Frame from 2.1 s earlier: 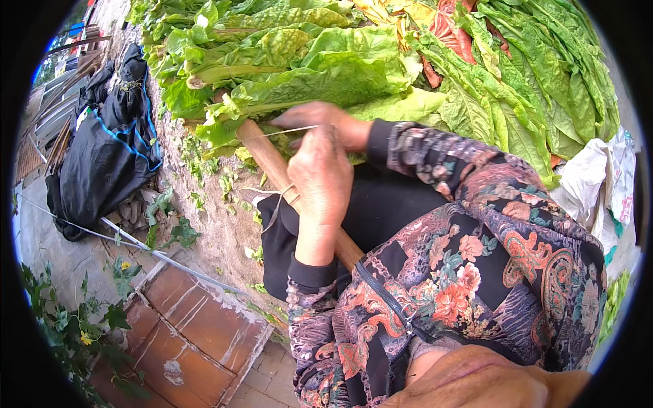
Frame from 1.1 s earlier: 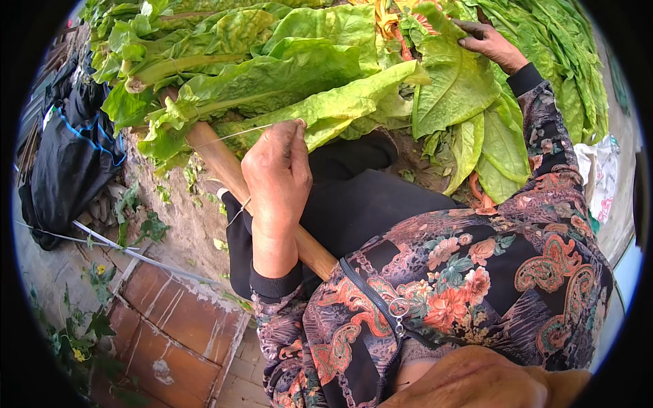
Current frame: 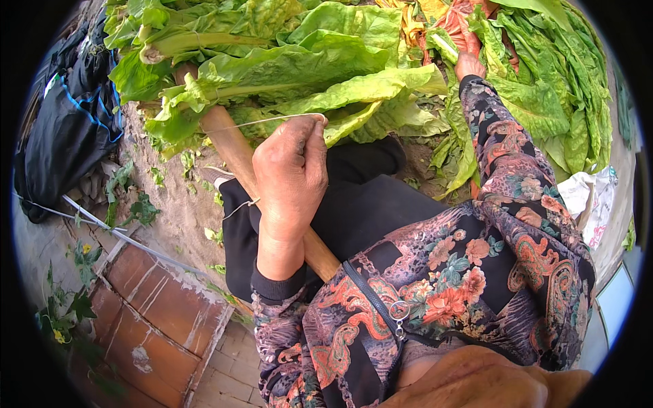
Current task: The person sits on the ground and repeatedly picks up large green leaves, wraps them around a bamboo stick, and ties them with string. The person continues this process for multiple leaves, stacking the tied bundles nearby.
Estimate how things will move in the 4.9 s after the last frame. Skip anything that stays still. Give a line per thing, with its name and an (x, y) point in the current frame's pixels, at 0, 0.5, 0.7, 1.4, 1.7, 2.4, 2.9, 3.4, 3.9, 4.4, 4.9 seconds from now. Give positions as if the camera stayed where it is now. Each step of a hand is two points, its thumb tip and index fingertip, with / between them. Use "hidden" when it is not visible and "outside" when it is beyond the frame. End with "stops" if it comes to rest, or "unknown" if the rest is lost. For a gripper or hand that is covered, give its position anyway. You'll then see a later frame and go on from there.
thin white string: (265, 120) (254, 106) (261, 95) (241, 150) (235, 172) (290, 177) (282, 172) (282, 168) (282, 139) (265, 160) hidden
large green leaf: (500, 87) (467, 98) (453, 100) (316, 32) (333, 74) (334, 103) stops
large yellow-green leaf: hidden hidden hidden hidden hidden hidden (491, 99) (482, 86) (434, 93) (342, 78) (320, 78)
left hand: (320, 124)/(319, 121) (306, 104)/(307, 100) (317, 99)/(315, 101) (223, 110)/(221, 106) (223, 167)/(230, 169) (314, 191)/(319, 184) (308, 183)/(312, 175) (307, 181)/(309, 175) (305, 156)/(306, 151) (266, 174)/(263, 168) (213, 118)/(212, 112)
right hand: (459, 61)/(462, 55) (476, 41)/(475, 24) (436, 21)/(425, 1) (273, 71)/(264, 52) (250, 122)/(245, 81) (446, 69)/(448, 62) (502, 51)/(506, 46) (482, 61)/(491, 51) (434, 86)/(421, 57) (297, 112)/(277, 112) (272, 110)/(266, 109)

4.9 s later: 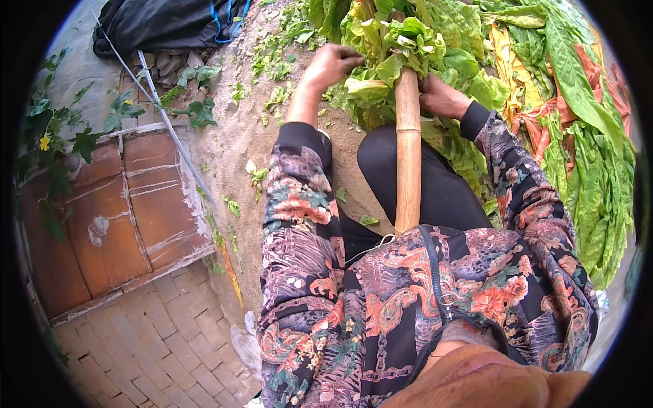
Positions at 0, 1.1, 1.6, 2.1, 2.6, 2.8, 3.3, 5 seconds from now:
bamboo pole strung with leaves: (407, 107) (407, 107) (407, 107) (407, 107) (407, 107) (407, 107) (407, 82) (436, 152)
thin white string: hidden (415, 75) (414, 76) (432, 87) (335, 142) (310, 159) (369, 193) (344, 230)
large yellow-green leaf: (454, 102) (458, 133) (458, 133) (458, 133) (458, 133) (458, 133) (453, 112) (466, 163)
large veined green leaf: hidden (556, 199) (549, 178) (473, 79) (482, 76) (483, 78) (451, 52) (470, 78)
left hand: (360, 70)/(360, 67) (425, 98)/(424, 87) (423, 102)/(427, 87) (453, 119)/(451, 116) (369, 81)/(372, 83) (376, 96)/(379, 99) (388, 82)/(375, 78) (372, 56)/(376, 59)
right hand: (408, 99)/(402, 95) (538, 161)/(546, 161) (547, 141)/(559, 140) (456, 73)/(456, 63) (423, 71)/(432, 50) (416, 95)/(427, 53) (462, 130)/(473, 111) (506, 246)/(502, 233)

